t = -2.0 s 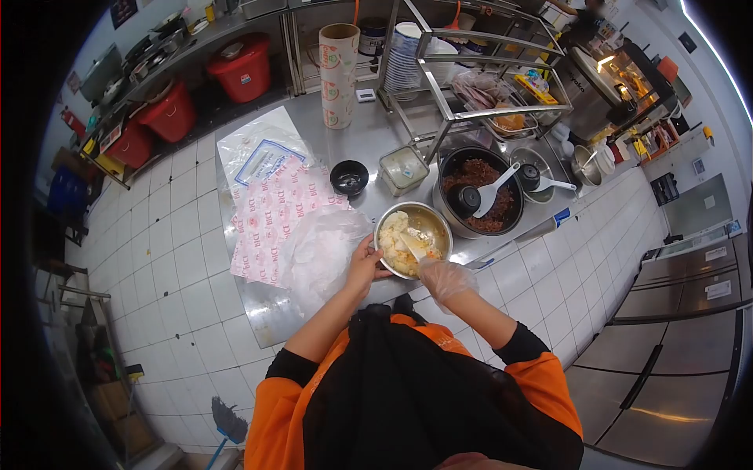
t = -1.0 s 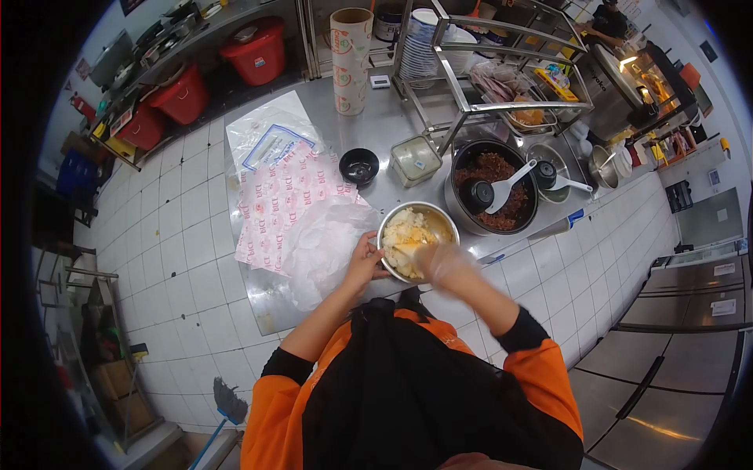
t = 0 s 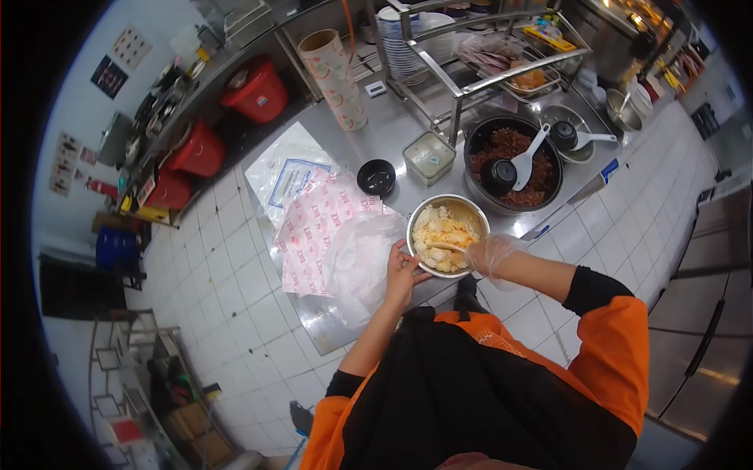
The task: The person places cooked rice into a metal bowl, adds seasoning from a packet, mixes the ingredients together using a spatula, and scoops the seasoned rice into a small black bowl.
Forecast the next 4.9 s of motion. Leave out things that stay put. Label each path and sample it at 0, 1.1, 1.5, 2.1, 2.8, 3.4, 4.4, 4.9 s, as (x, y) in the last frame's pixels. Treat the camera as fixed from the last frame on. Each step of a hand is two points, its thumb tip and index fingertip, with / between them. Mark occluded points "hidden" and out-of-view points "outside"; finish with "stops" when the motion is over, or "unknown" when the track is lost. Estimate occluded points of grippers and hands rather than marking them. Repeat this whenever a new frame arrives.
metal mixing bowl of seasoned rice: (448, 236) (446, 237) (450, 253) (448, 247) (446, 240) (442, 248) stops
cream plastic rice spatula: (452, 247) (457, 231) (476, 238) (453, 250) (434, 252) hidden (453, 235) (456, 228)
left hand: (419, 256)/(408, 240) (420, 260)/(409, 243) (415, 258)/(412, 235) (413, 252)/(411, 233) (414, 255)/(410, 235) (406, 239)/(410, 221) (402, 242)/(404, 221) (404, 244)/(404, 223)
right hand: (482, 259)/(483, 258) (486, 251)/(480, 237) (495, 253)/(495, 243) (478, 259)/(478, 257) (453, 256)/(453, 248) (445, 233)/(446, 231) (460, 247)/(455, 231) (475, 243)/(468, 226)

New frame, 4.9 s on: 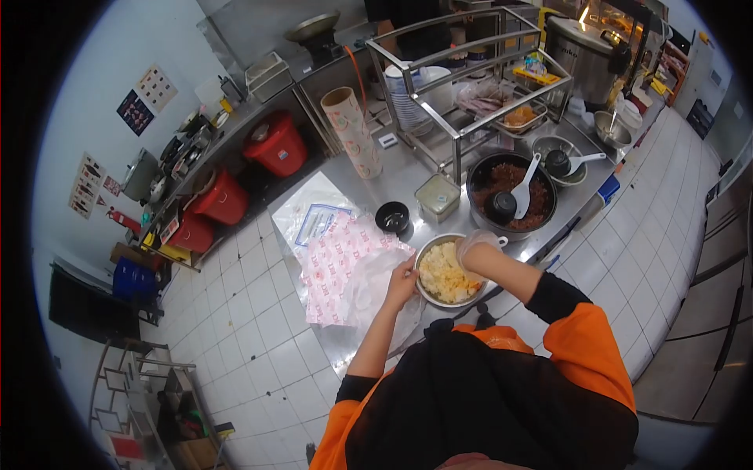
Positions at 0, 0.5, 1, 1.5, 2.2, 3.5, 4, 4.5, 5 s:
cream plastic rice spatula: (464, 251) (465, 250) (445, 262) (444, 287) (475, 243) (455, 270) (468, 264) (459, 251) (458, 266)
left hand: (418, 271)/(418, 254) (419, 267)/(418, 250) (418, 267)/(416, 252) (423, 281)/(418, 265) (423, 282)/(418, 268) (422, 286)/(416, 274) (425, 287)/(413, 273) (422, 278)/(417, 261) (418, 280)/(414, 263)
right hand: (481, 263)/(474, 250) (471, 253)/(473, 249) (460, 271)/(464, 269) (465, 301)/(468, 299) (495, 258)/(489, 244) (471, 272)/(474, 268) (483, 274)/(479, 260) (473, 258)/(471, 255) (479, 282)/(469, 267)

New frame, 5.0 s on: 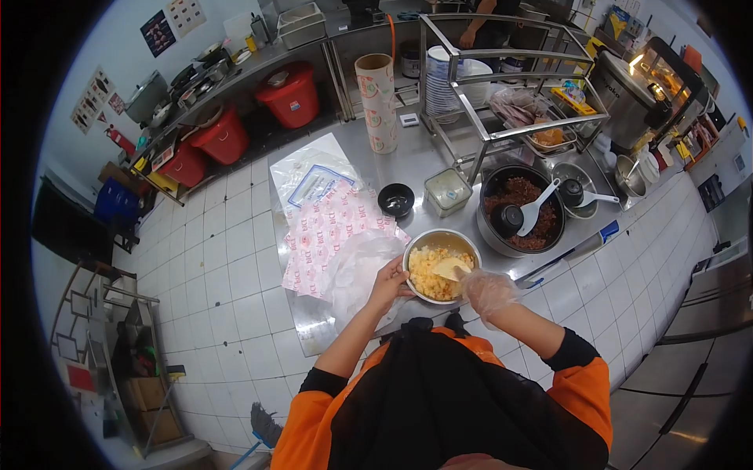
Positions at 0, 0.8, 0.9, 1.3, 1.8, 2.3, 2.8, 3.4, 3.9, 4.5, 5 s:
cream plastic rice spatula: (454, 270) (470, 267) (474, 261) (449, 258) (444, 267) (458, 264) (433, 274) (431, 278) (439, 265) (437, 259) (476, 260)
right hand: (471, 291)/(465, 273) (486, 271)/(486, 267) (492, 266)/(491, 261) (463, 272)/(465, 265) (455, 289)/(456, 282) (470, 262)/(473, 263) (451, 276)/(457, 277) (450, 294)/(443, 284) (452, 274)/(456, 272) (463, 275)/(462, 268) (484, 265)/(486, 261)

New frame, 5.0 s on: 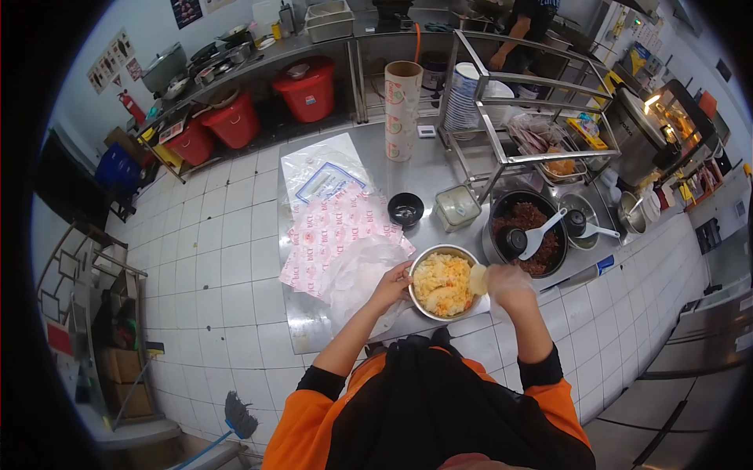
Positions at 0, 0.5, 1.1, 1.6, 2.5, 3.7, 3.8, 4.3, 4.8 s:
cream plastic rice spatula: (480, 278) (447, 273) (446, 288) (438, 264) (456, 272) (435, 278) (434, 297) (461, 265) (457, 269)
left hand: (413, 278)/(415, 263) (410, 279)/(410, 262) (409, 282)/(408, 265) (410, 279)/(410, 261) (408, 281)/(410, 263) (403, 284)/(401, 278) (404, 285)/(403, 279) (393, 291)/(399, 284) (408, 268)/(402, 239)
right hand: (488, 284)/(489, 281) (466, 287)/(467, 285) (467, 302)/(467, 301) (451, 263)/(450, 263) (470, 279)/(470, 275) (457, 285)/(457, 283) (451, 295)/(452, 292) (473, 273)/(476, 271) (473, 282)/(474, 279)

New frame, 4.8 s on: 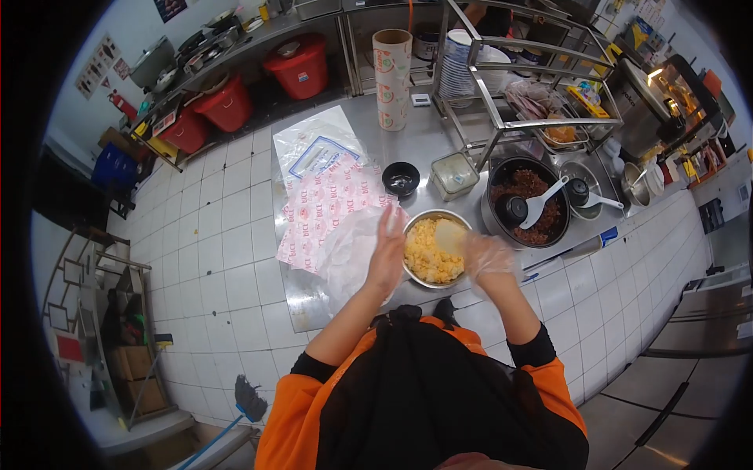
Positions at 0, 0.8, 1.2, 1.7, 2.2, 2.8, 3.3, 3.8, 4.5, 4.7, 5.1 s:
cream plastic rice spatula: (454, 239) (458, 230) (446, 253) (458, 240) (452, 236) (460, 225) (437, 242) (447, 243) (445, 246) (464, 232) (446, 246)
left hand: (403, 238)/(395, 209) (413, 254)/(412, 232) (409, 261)/(405, 240) (410, 264)/(403, 244) (425, 281)/(405, 255) (413, 266)/(397, 241) (404, 266)/(396, 241) (407, 266)/(398, 245) (409, 269)/(402, 248) (413, 269)/(406, 248) (407, 265)/(404, 245)
right hand: (472, 252)/(473, 249) (462, 245)/(466, 245) (463, 277)/(465, 268) (475, 253)/(476, 248) (461, 255)/(464, 249) (470, 243)/(473, 236) (454, 259)/(456, 256) (453, 260)/(455, 258) (467, 259)/(464, 247) (481, 256)/(480, 239) (464, 260)/(466, 260)

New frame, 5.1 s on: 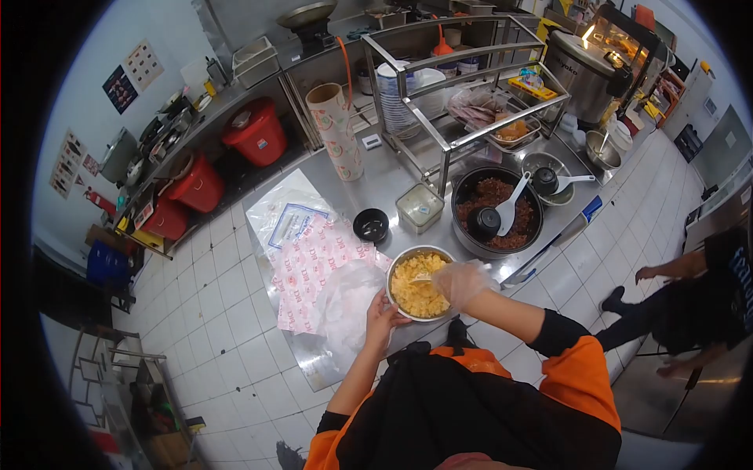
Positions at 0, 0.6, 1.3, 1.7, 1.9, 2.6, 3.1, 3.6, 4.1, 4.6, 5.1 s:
cream plastic rice spatula: (426, 278) (418, 294) (414, 295) (417, 282) (412, 292) (410, 276) (415, 302) (421, 283) (434, 281) (440, 268) (437, 272)
small black bowl: (371, 226) (371, 226) (371, 226) (371, 226) (371, 226) (371, 226) (371, 226) (371, 226) (371, 226) (371, 225) (362, 263)
left hand: (396, 305)/(389, 288) (398, 308)/(387, 291) (400, 312)/(388, 295) (400, 313)/(389, 297) (399, 315)/(387, 299) (395, 311)/(386, 294) (396, 310)/(385, 292) (398, 313)/(383, 292) (374, 290)/(367, 267) (386, 241)/(349, 218) (381, 275)/(342, 252)
right hand: (447, 287)/(449, 286) (439, 305)/(436, 294) (434, 302)/(434, 292) (443, 295)/(436, 282) (438, 299)/(430, 284) (423, 275)/(426, 272) (433, 303)/(434, 301) (445, 305)/(441, 290) (450, 290)/(450, 283) (454, 272)/(453, 263) (455, 269)/(455, 261)

